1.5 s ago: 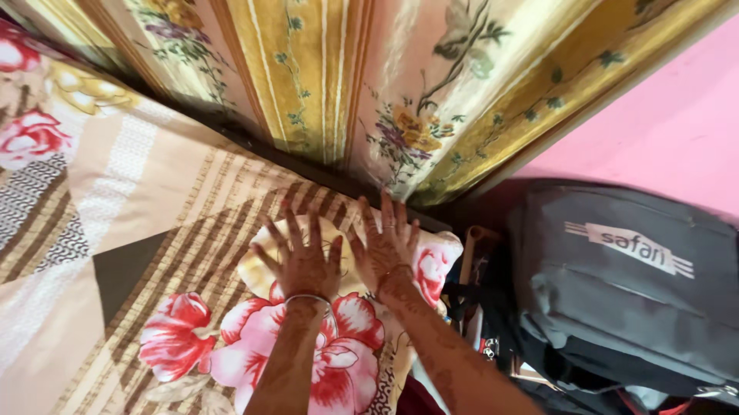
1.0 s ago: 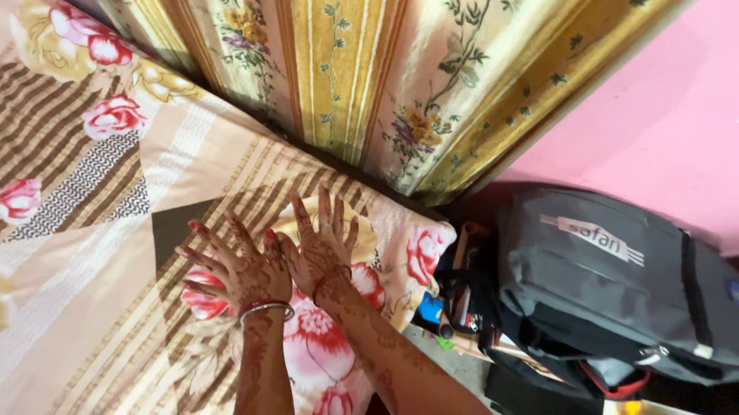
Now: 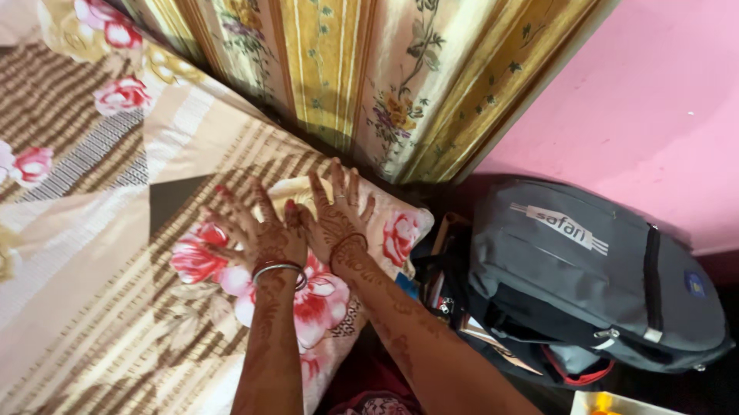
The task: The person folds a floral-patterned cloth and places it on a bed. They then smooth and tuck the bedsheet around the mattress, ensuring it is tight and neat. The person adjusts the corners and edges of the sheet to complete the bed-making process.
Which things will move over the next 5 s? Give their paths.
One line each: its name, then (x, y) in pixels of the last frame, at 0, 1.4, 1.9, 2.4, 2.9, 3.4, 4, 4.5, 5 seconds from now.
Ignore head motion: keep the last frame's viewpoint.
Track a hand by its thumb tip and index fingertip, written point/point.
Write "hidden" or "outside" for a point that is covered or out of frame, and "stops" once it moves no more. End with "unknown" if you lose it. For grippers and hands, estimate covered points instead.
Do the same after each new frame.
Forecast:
floral patterned bedsheet: (156, 219) (229, 232) (212, 259) (188, 328) (196, 345) (195, 315) (208, 299) (214, 298) (215, 300)
left hand: (292, 204)/(255, 179) (411, 224)/(391, 203) (364, 250)/(339, 231) (329, 332)/(307, 326) (324, 357)/(332, 355) (324, 351)/(310, 338) (296, 316)/(292, 298) (314, 288)/(297, 284) (314, 284)/(300, 284)
right hand: (302, 212)/(314, 170) (408, 229)/(402, 208) (377, 244)/(382, 224) (365, 307)/(367, 309) (353, 296)/(353, 302) (382, 268)/(353, 285) (373, 276)/(365, 276) (386, 257)/(375, 257) (389, 238)/(377, 238)

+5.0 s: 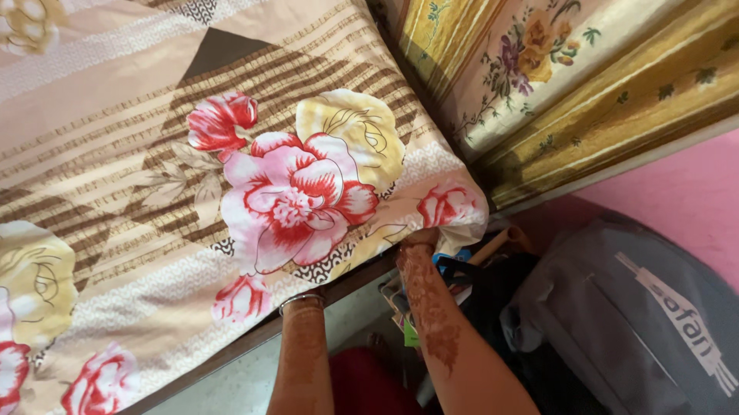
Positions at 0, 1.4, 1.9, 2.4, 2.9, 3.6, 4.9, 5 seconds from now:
floral patterned bedsheet: (208, 173) (247, 130) (261, 130) (281, 133) (285, 133) (291, 126) (294, 111) (295, 107)
left hand: (323, 213)/(307, 205) (308, 204)/(320, 190) (381, 230)/(392, 216) (408, 234)/(399, 191) (447, 205)/(467, 167) (457, 202)/(475, 169) (445, 161)/(444, 153) (453, 161)/(441, 152)
right hand: (428, 208)/(413, 202) (445, 181)/(410, 172) (449, 183)/(438, 182) (483, 214)/(501, 198) (455, 213)/(448, 203) (445, 218)/(439, 223) (431, 173)/(438, 175) (439, 178)/(449, 180)

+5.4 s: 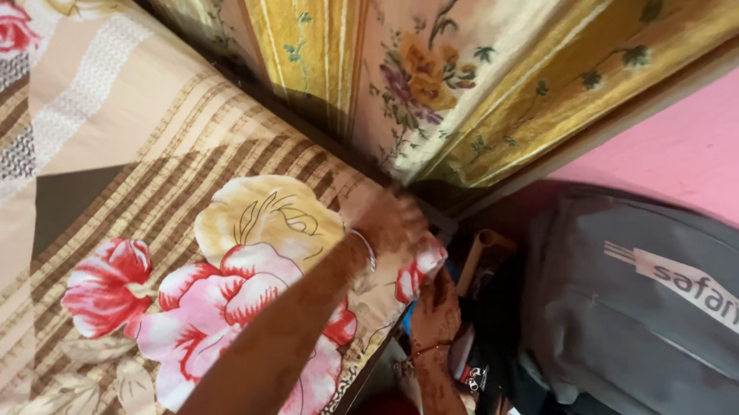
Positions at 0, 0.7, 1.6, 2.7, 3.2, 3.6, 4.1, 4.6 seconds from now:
floral patterned bedsheet: (167, 231) (195, 215) (165, 228) (171, 224) (190, 211) (183, 209) (171, 216) (159, 213)
left hand: (419, 239)/(406, 222) (436, 239)/(410, 240) (345, 214)/(321, 176) (390, 226)/(393, 203) (436, 236)/(406, 234) (431, 224)/(416, 217) (364, 198)/(360, 171) (366, 209)/(355, 201)
right hand: (428, 279)/(438, 267) (387, 296)/(391, 290) (364, 241)/(381, 210) (421, 236)/(429, 215) (411, 263)/(429, 249) (416, 273)/(425, 258) (378, 211)/(388, 196) (371, 220)/(384, 200)

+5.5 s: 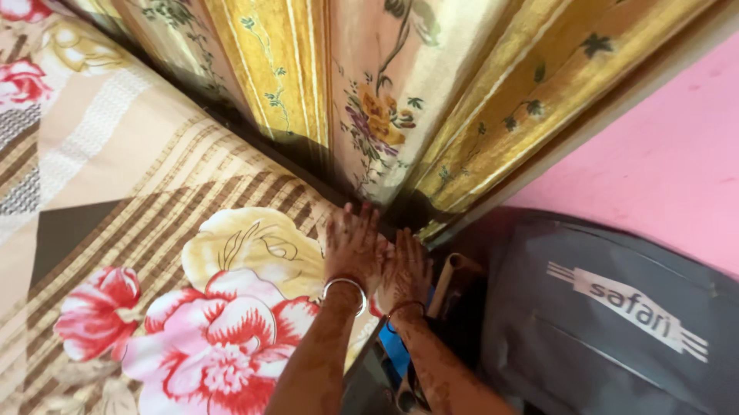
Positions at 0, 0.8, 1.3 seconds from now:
floral patterned bedsheet: (144, 248) outside outside
left hand: (384, 247)/(373, 210) (151, 379)/(68, 339) outside
right hand: (386, 258)/(401, 233) (214, 337)/(229, 282) outside

